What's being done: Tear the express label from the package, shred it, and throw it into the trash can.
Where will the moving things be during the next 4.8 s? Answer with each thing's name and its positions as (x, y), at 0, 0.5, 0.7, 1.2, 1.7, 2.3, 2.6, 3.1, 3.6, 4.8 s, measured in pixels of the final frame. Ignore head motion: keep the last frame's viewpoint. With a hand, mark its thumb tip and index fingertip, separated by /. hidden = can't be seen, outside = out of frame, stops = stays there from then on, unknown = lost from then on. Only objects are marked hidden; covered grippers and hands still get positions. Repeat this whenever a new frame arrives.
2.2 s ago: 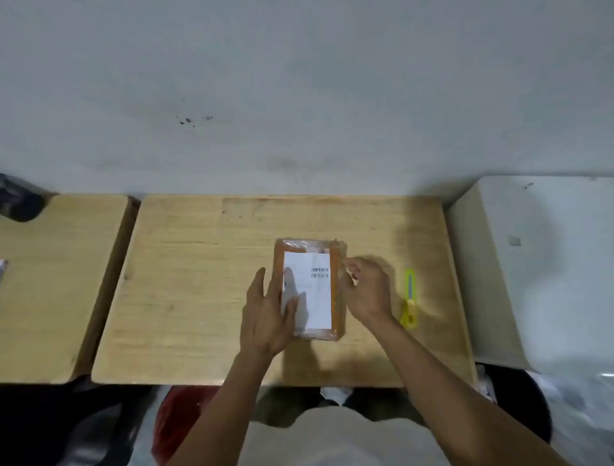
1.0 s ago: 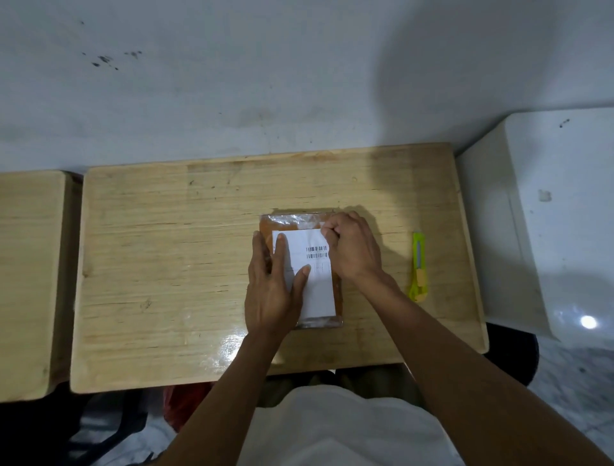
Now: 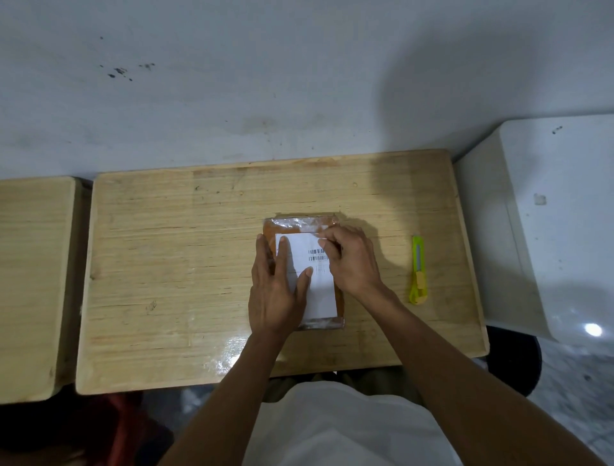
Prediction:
brown taped cardboard box: (303, 273) (304, 273) (304, 273) (304, 274) (305, 276) (308, 279) (307, 284) (306, 281) (307, 291) (367, 394)
white paper shipping label: (308, 275) (308, 276) (308, 276) (308, 277) (309, 283) (311, 285) (310, 287) (311, 293) (333, 260) (460, 340)
left hand: (308, 270)/(281, 238) (308, 271)/(277, 238) (307, 271)/(277, 238) (307, 270)/(276, 238) (311, 273)/(273, 241) (321, 299)/(271, 251) (327, 325)/(271, 267) (323, 324)/(273, 267) (324, 334)/(275, 271) (429, 329)/(418, 284)
right hand: (324, 242)/(321, 240) (324, 241)/(323, 242) (326, 239)/(320, 232) (318, 249)/(320, 252) (319, 261)/(327, 274) (323, 262)/(335, 271) (322, 263)/(335, 271) (332, 271)/(334, 278) (366, 242)/(360, 244) (513, 303)/(513, 288)

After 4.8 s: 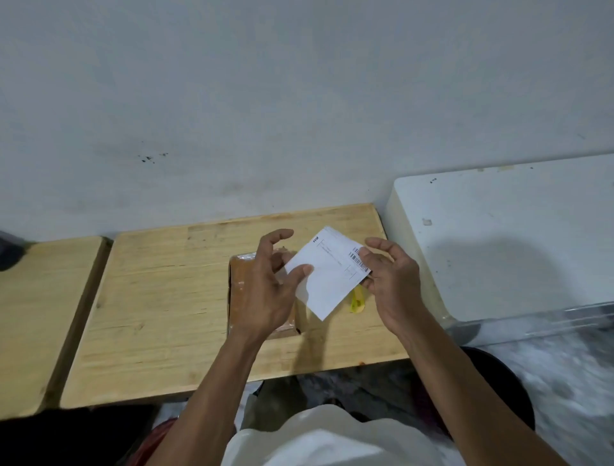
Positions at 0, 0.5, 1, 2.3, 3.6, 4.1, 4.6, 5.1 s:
white paper shipping label: (326, 272) (312, 269) (319, 291) (319, 281) (336, 308) (399, 388) outside (613, 433)
left hand: (308, 267)/(292, 235) (304, 271)/(299, 259) (308, 271)/(310, 272) (300, 265)/(305, 274) (315, 296)/(313, 309) (375, 368)/(366, 390) (456, 380)/(448, 384) (559, 382)/(549, 383)
right hand: (363, 253)/(364, 245) (324, 273)/(326, 259) (324, 268)/(321, 268) (332, 257)/(332, 260) (342, 291)/(339, 294) (440, 376)/(431, 385) outside outside

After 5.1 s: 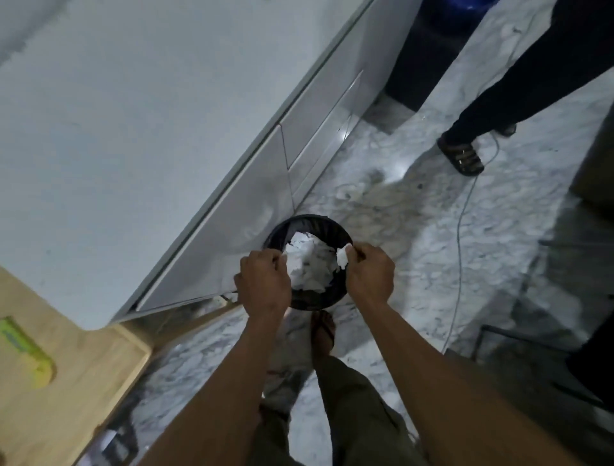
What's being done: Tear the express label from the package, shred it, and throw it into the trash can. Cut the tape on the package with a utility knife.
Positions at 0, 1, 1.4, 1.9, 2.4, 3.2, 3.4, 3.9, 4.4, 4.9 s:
yellow-green utility knife: (26, 352) (26, 352) (26, 352) (26, 352) (0, 338) outside outside outside outside outside
left hand: (281, 256)/(280, 259) (195, 381)/(185, 367) outside outside outside outside outside outside outside outside
right hand: (351, 246)/(352, 248) (241, 321)/(246, 314) outside outside outside outside outside outside outside outside

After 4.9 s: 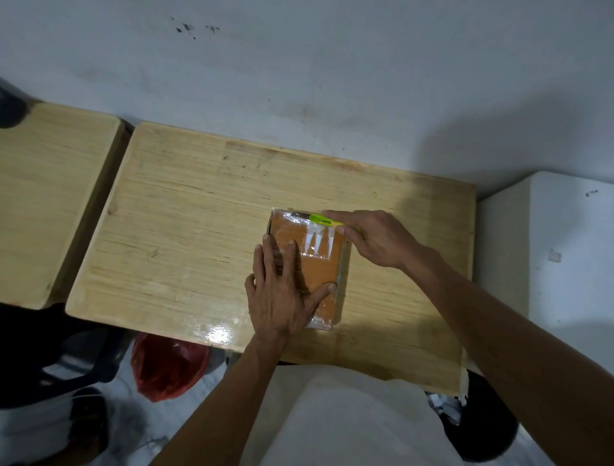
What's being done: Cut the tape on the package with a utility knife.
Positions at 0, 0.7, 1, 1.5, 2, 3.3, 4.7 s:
brown taped cardboard box: (307, 269) (306, 268) (306, 269) (307, 270) (308, 269) (304, 269) (290, 272)
yellow-green utility knife: (328, 222) (307, 211) (300, 213) (311, 214) (321, 215) (378, 225) (357, 260)
left hand: (332, 283)/(289, 240) (333, 282)/(288, 240) (333, 282)/(289, 241) (331, 280)/(288, 240) (330, 279)/(288, 241) (330, 281)/(290, 241) (282, 275)/(271, 227)
right hand: (342, 224)/(326, 206) (323, 209)/(303, 194) (328, 216)/(300, 196) (331, 216)/(309, 197) (338, 220)/(318, 201) (386, 233)/(375, 212) (349, 269)/(353, 263)

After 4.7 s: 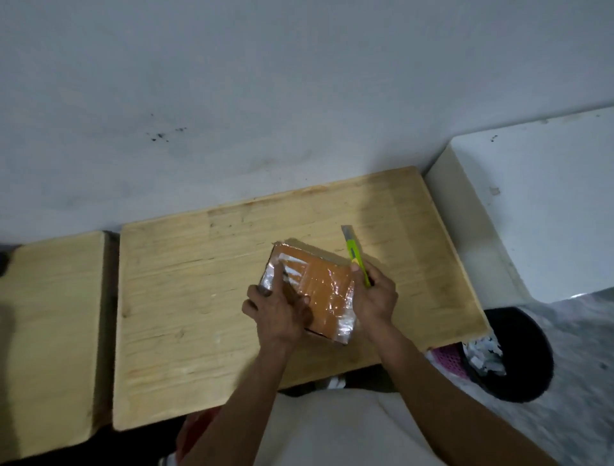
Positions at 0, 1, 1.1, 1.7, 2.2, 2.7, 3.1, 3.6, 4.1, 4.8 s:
brown taped cardboard box: (309, 293) (332, 288) (330, 289) (324, 287) (325, 287) (324, 288) (327, 288) stops
yellow-green utility knife: (357, 258) (387, 264) (383, 265) (372, 268) (370, 264) (372, 278) (382, 301) (395, 332) (417, 278) (413, 252)
left hand: (305, 296)/(279, 261) (335, 282)/(303, 256) (334, 284)/(303, 257) (333, 283)/(304, 257) (333, 282)/(308, 256) (333, 283)/(307, 256) (333, 284)/(308, 256) (335, 286)/(308, 257) (334, 288)/(311, 259) (329, 288)/(305, 256)
right hand: (357, 264)/(357, 259) (394, 271)/(391, 249) (393, 274)/(386, 248) (379, 279)/(377, 251) (379, 287)/(377, 254) (384, 304)/(380, 271) (396, 324)/(388, 292) (413, 351)/(398, 319) (424, 284)/(421, 308) (422, 263)/(420, 249)

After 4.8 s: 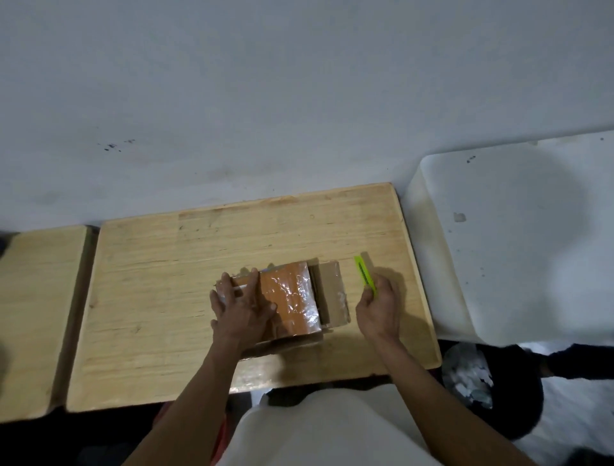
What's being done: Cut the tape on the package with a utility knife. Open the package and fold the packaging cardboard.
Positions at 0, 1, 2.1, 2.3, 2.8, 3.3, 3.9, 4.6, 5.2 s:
brown taped cardboard box: (274, 306) (266, 309) (257, 296) (261, 288) (267, 279) (267, 285) (267, 289) (263, 291) (250, 291)
left hand: (273, 304)/(254, 269) (260, 318)/(218, 290) (224, 265)/(210, 252) (224, 241)/(208, 232) (266, 288)/(247, 254) (266, 308)/(248, 277) (259, 337)/(241, 306) (232, 329)/(194, 316) (240, 325)/(226, 302)
right hand: (369, 289)/(371, 273) (307, 304)/(314, 286) (288, 254)/(304, 244) (286, 226)/(300, 222) (285, 279)/(297, 255) (277, 302)/(290, 271) (279, 330)/(294, 299) (319, 317)/(342, 303) (276, 315)/(288, 290)

